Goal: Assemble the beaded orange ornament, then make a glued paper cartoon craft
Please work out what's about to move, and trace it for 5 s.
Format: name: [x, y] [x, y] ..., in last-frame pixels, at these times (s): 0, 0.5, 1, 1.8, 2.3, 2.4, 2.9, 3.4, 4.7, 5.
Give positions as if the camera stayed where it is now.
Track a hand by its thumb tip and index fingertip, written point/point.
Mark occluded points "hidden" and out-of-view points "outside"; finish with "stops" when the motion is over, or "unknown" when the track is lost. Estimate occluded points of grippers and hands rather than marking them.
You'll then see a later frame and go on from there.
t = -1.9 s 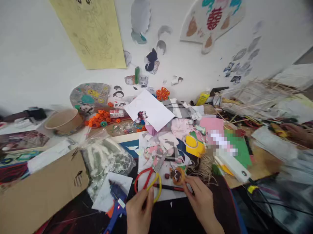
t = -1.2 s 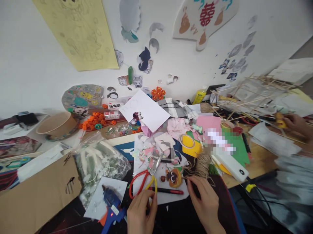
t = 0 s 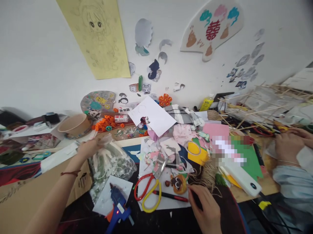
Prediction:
white tassel with cord loop: hidden hidden hidden hidden [84, 131] [72, 123] [113, 131] [130, 143] [141, 150] [144, 157]
clear plastic tassel sleeve: hidden hidden hidden hidden hidden hidden [124, 138] [147, 161] [159, 165] [158, 167]
clear plastic bag of tassels: [111, 162] [114, 163] [107, 162] [106, 161] [101, 160] [101, 161] [91, 182] stops
left hand: [103, 143]/[100, 140] [103, 140]/[101, 140] [106, 140]/[105, 140] [103, 143]/[100, 144] [77, 126]/[76, 126] [65, 121]/[64, 120] [95, 121]/[90, 118] [138, 149]/[138, 144] [159, 163]/[155, 168] [135, 153]/[136, 155]
right hand: [191, 192]/[188, 188] [139, 176]/[136, 179] [126, 176]/[119, 176] [119, 165]/[111, 163] [121, 166]/[113, 166] [120, 164]/[112, 162] [123, 145]/[122, 134] [154, 170]/[150, 162] [164, 175]/[161, 174] [163, 175]/[161, 178]

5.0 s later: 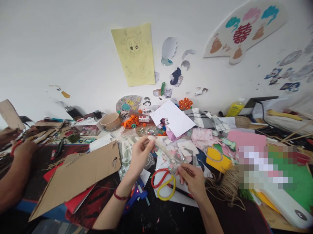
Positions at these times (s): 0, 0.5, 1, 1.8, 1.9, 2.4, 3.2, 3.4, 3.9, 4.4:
white tassel with cord loop: [162, 148] [158, 150] [156, 152] [131, 156] [149, 160] [159, 161] [170, 200] [174, 211] outside [183, 225]
clear plastic tassel sleeve: [174, 160] [174, 162] [171, 173] [233, 153] [231, 153] [218, 145] hidden hidden hidden hidden
left hand: [156, 141]/[156, 144] [149, 137]/[151, 139] [147, 137]/[149, 137] [133, 140]/[133, 141] [143, 145]/[144, 146] [162, 146]/[166, 151] [153, 201]/[159, 194] [177, 208]/[174, 185] [187, 221]/[190, 221] [188, 199]/[189, 202]
right hand: [178, 167]/[176, 170] [176, 171]/[174, 173] [177, 181]/[177, 189] [242, 160]/[243, 160] [237, 158]/[239, 154] [223, 153]/[224, 150] [185, 182]/[185, 183] [172, 196]/[170, 197] [191, 207]/[191, 202] [184, 191]/[184, 188]

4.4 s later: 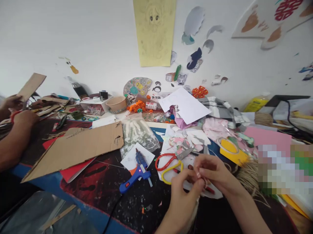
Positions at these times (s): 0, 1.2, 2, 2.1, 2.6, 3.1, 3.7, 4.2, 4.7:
white tassel with cord loop: [195, 209] [191, 198] [195, 207] [194, 210] [192, 214] [185, 221] [186, 227] [187, 223] [189, 210]
orange cartoon ornament with bead and black back: [204, 174] [204, 174] [204, 174] [204, 174] [204, 174] [204, 174] [220, 185] [210, 179] [206, 172]
left hand: [203, 182]/[202, 186] [187, 165]/[187, 166] [198, 172]/[196, 168] [196, 170]/[195, 166] [190, 170]/[193, 167] [185, 174]/[186, 174] [205, 182]/[212, 185] [198, 174]/[203, 175] [188, 169]/[190, 167]
right hand: [199, 172]/[197, 170] [198, 161]/[194, 158] [202, 164]/[203, 165] [202, 164]/[203, 166] [202, 162]/[201, 164] [194, 167]/[196, 169] [206, 177]/[200, 178] [205, 174]/[196, 164] [202, 169]/[197, 166]

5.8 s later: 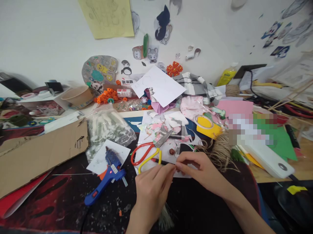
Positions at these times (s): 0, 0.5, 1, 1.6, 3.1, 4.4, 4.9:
white tassel with cord loop: [165, 216] [163, 222] outside outside [210, 206] [205, 187] [202, 178]
left hand: [171, 170]/[175, 168] [167, 176]/[169, 177] [171, 186]/[174, 189] outside/[204, 214] [175, 152]/[177, 147] [169, 148]/[167, 145] [168, 146]/[166, 141]
right hand: [175, 164]/[176, 170] [175, 172]/[174, 177] [173, 183]/[170, 180] [223, 213]/[221, 225] [185, 153]/[184, 155] [176, 144]/[176, 146] [173, 143]/[172, 144]

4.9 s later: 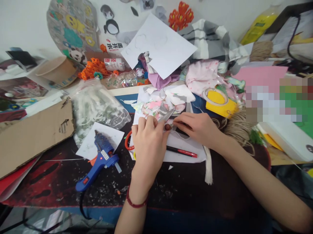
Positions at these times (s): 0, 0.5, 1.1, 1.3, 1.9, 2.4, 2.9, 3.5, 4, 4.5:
white tassel with cord loop: [208, 164] [209, 167] [211, 169] [210, 170] [211, 167] [211, 165] [215, 166] [222, 171] [225, 172] [226, 174]
red and yellow handled scissors: [132, 140] [151, 133] [140, 98] [152, 94] [153, 97] stops
left hand: [168, 128]/[165, 123] [148, 142]/[145, 135] [129, 109]/[129, 98] [142, 97]/[145, 90] [144, 94]/[146, 96] [150, 125]/[150, 127] [162, 127]/[161, 130] [178, 134]/[176, 136] [183, 132]/[179, 140] [185, 128]/[182, 135]
right hand: [175, 124]/[173, 125] [176, 126]/[173, 126] [177, 127]/[174, 128] [178, 128]/[175, 128] [178, 127]/[175, 127] [178, 126]/[176, 128] [182, 122]/[179, 123] [182, 127]/[181, 133] [186, 129]/[183, 135] [185, 131]/[184, 137]

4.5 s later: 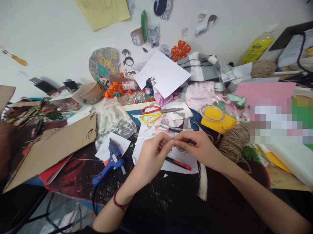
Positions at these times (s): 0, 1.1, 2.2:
white tassel with cord loop: [203, 181] [199, 179] [199, 175]
left hand: [174, 141]/[172, 146] [171, 147]/[171, 153] [166, 138]/[167, 137]
right hand: [173, 143]/[174, 148] [172, 150]/[174, 154] [172, 136]/[171, 139]

